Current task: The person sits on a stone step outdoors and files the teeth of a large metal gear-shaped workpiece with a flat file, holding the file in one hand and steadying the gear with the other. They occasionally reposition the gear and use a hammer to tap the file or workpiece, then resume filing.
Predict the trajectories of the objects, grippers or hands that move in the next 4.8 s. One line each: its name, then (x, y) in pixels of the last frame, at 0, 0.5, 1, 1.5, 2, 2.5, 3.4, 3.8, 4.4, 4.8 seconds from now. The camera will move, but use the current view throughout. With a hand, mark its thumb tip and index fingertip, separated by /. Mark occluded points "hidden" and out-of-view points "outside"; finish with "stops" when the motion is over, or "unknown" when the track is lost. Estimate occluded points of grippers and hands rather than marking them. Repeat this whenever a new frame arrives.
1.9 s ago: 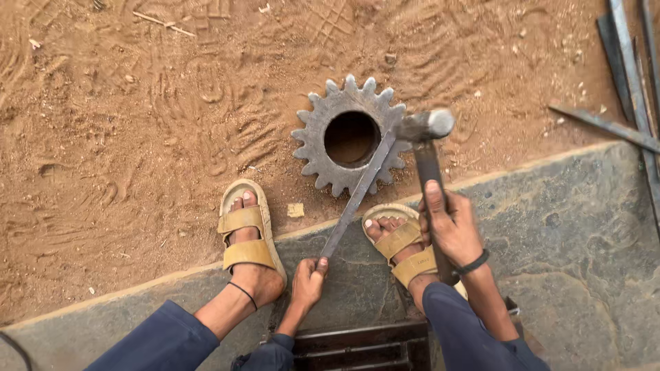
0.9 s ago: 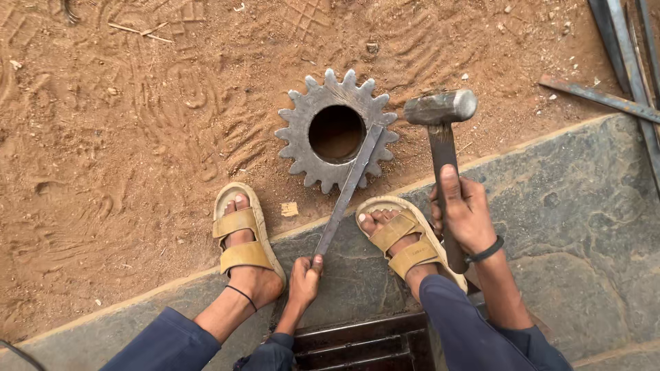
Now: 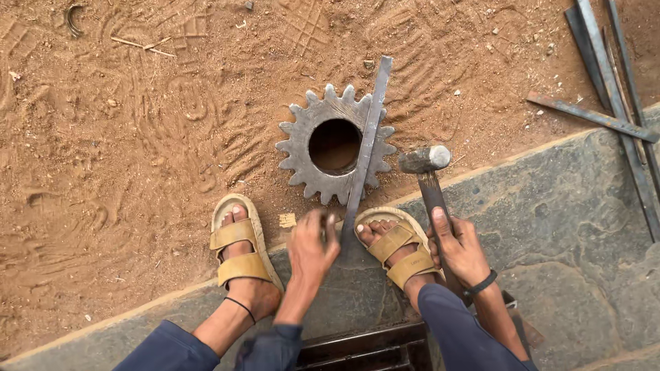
flat steel bar: (367, 147) (358, 168) (307, 171) (310, 152) (333, 181) (346, 193) stops
hammer with dark handle: (432, 196) (435, 199) (444, 219) (435, 209) (431, 174) (398, 126) (398, 151) stops
left hand: (334, 222)/(328, 213) (383, 109)/(403, 101) (262, 114)/(263, 124) (295, 228)/(291, 220) (331, 237)/(335, 258) (334, 248)/(334, 263) (335, 252)/(335, 273) stops
right hand: (438, 213)/(431, 238) (442, 216)/(433, 242) (448, 234)/(445, 257) (438, 225)/(432, 252) (431, 198)/(430, 212) (395, 145)/(405, 162) (401, 166)/(403, 193) (395, 156)/(406, 183) (400, 168)/(409, 190) (395, 159)/(404, 187)

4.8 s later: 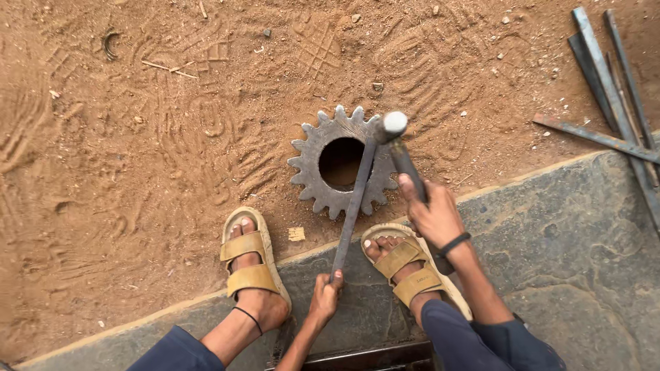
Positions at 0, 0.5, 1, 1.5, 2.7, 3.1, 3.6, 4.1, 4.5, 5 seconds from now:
flat steel bar: (354, 210) (355, 208) (356, 207) (356, 207) (355, 210) (356, 214) (348, 212) (343, 212) (363, 202) (376, 202)
hammer with dark handle: (404, 167) (416, 164) (420, 166) (425, 172) (403, 163) (401, 167) (404, 171) (396, 170) (414, 193) (413, 195)
left hand: (341, 265)/(340, 286) (342, 263)/(340, 283) (343, 265)/(341, 287) (341, 265)/(340, 289) (342, 260)/(334, 290) (344, 261)/(336, 290) (338, 260)/(329, 289) (335, 259)/(327, 288) (344, 250)/(370, 275) (373, 231)/(393, 269)
right hand: (402, 178)/(411, 205) (416, 177)/(415, 203) (420, 184)/(429, 208) (424, 192)/(429, 214) (403, 181)/(405, 206) (402, 181)/(406, 205) (413, 177)/(401, 205) (400, 178)/(394, 203) (411, 207)/(415, 227) (410, 208)/(412, 226)

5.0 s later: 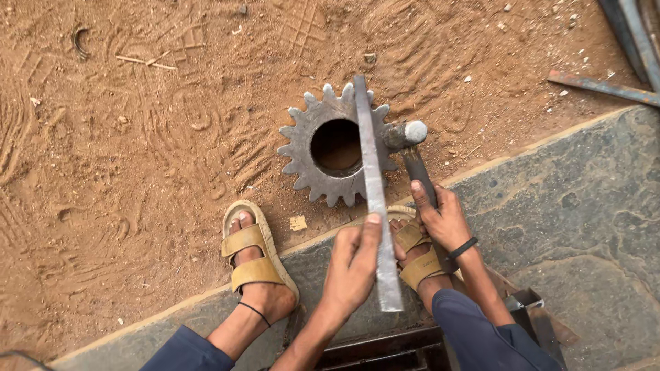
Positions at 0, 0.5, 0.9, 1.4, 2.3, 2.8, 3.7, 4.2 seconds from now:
flat steel bar: (374, 185) (398, 182) (394, 179) (389, 184) (390, 185) (378, 185) (364, 148) (370, 142)
hammer with dark handle: (417, 172) (421, 172) (423, 172) (421, 172) (423, 172) (423, 173) (424, 171) (443, 228)
left hand: (373, 217)/(397, 254) (401, 197)/(418, 257) (393, 188)/(416, 247) (377, 195)/(415, 231) (379, 205)/(415, 248) (369, 223)/(395, 260) (374, 223)/(364, 238) (371, 221)/(367, 231)
right hand: (415, 186)/(418, 204) (420, 192)/(420, 202) (421, 190)/(422, 199) (419, 190)/(420, 205) (420, 194)/(425, 211) (421, 191)/(426, 210) (420, 186)/(426, 206) (432, 248)/(444, 240)

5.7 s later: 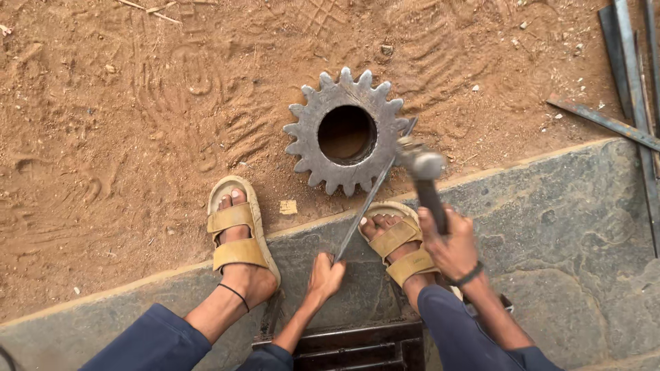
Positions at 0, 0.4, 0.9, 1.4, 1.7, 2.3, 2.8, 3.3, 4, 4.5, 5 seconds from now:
flat steel bar: (371, 196) (360, 203) (352, 203) (359, 204) (370, 201) (374, 180) (386, 164) (393, 154) (394, 126) (401, 122) (411, 155)
hammer with dark handle: (428, 194) (448, 210) (477, 228) (467, 255) (439, 206) (492, 219) (470, 215) (468, 203) (415, 208) (417, 224) (450, 235)
left hand: (345, 258)/(335, 266) (332, 265)/(319, 271) (318, 265)/(305, 268) (324, 266)/(311, 271) (329, 261)/(317, 264) (338, 247)/(325, 253) (353, 232)/(341, 237) (360, 226)/(349, 236) (366, 204)/(358, 213) (379, 201)/(370, 213) (384, 221)/(374, 225)
right hand: (422, 212)/(427, 217) (431, 226)/(434, 225) (441, 234)/(445, 231) (437, 247)/(438, 236) (433, 232)/(437, 237) (465, 251)/(467, 254) (454, 243)/(455, 245) (451, 238)/(453, 245) (410, 228)/(415, 220) (418, 241)/(430, 230) (440, 263)/(445, 261)

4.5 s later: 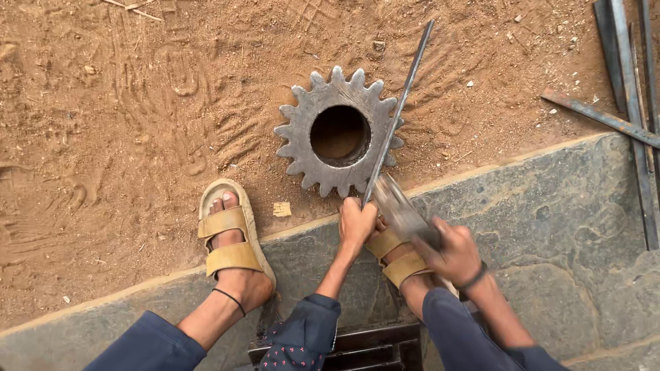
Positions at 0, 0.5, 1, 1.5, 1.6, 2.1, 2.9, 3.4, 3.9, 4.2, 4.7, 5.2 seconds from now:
flat steel bar: (395, 118) (405, 152) (368, 156) (372, 165) (365, 172) (354, 190) (344, 200) (339, 203) (344, 210) (336, 210) (332, 225) (337, 213)
hammer with dark handle: (412, 222) (445, 233) (495, 256) (449, 197) (498, 240) (480, 210) (408, 204) (431, 223) (444, 236) (437, 208) (409, 205) (433, 198)
left hand: (373, 199)/(365, 210) (379, 219)/(369, 222) (332, 215)/(319, 246) (334, 224)/(320, 251) (331, 231)/(317, 257) (319, 244)/(305, 266) (304, 253)/(294, 275) (304, 261)/(296, 280) (307, 265)/(299, 282) (302, 265)/(293, 285) stops
right hand: (413, 239)/(426, 228) (436, 262)/(441, 259) (472, 280)/(471, 260) (440, 236)/(441, 245) (460, 263)/(458, 257) (455, 247)/(454, 250) (408, 227)/(419, 223) (414, 245)/(416, 231) (424, 235)/(424, 228) (432, 238)/(437, 237) (409, 227)/(416, 227) (428, 220)/(428, 229)

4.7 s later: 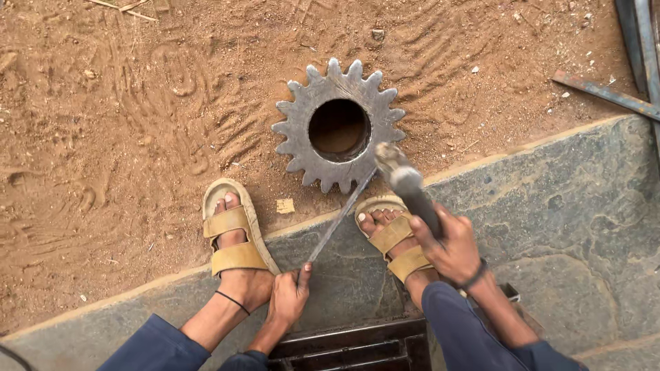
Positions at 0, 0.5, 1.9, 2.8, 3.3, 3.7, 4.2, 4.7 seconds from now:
flat steel bar: (338, 220) (343, 208) (343, 208) (369, 159) (398, 154) (401, 154) (401, 165) (404, 172)
hammer with dark handle: (415, 198) (440, 191) (455, 204) (436, 203) (455, 198) (440, 198) stops
left hand: (309, 264)/(301, 284) (308, 261)/(301, 282) (307, 264)/(297, 288) (349, 230)/(358, 236) (399, 207)/(419, 212) (405, 199)/(423, 197) (405, 217)/(423, 217) (406, 221)/(425, 223)
right hand: (415, 221)/(422, 221) (435, 213)/(435, 222) (442, 227)/(442, 230) (435, 224)/(441, 238) (448, 214)/(456, 229) (437, 213)/(450, 228) (434, 212)/(445, 229) (433, 211)/(444, 231)

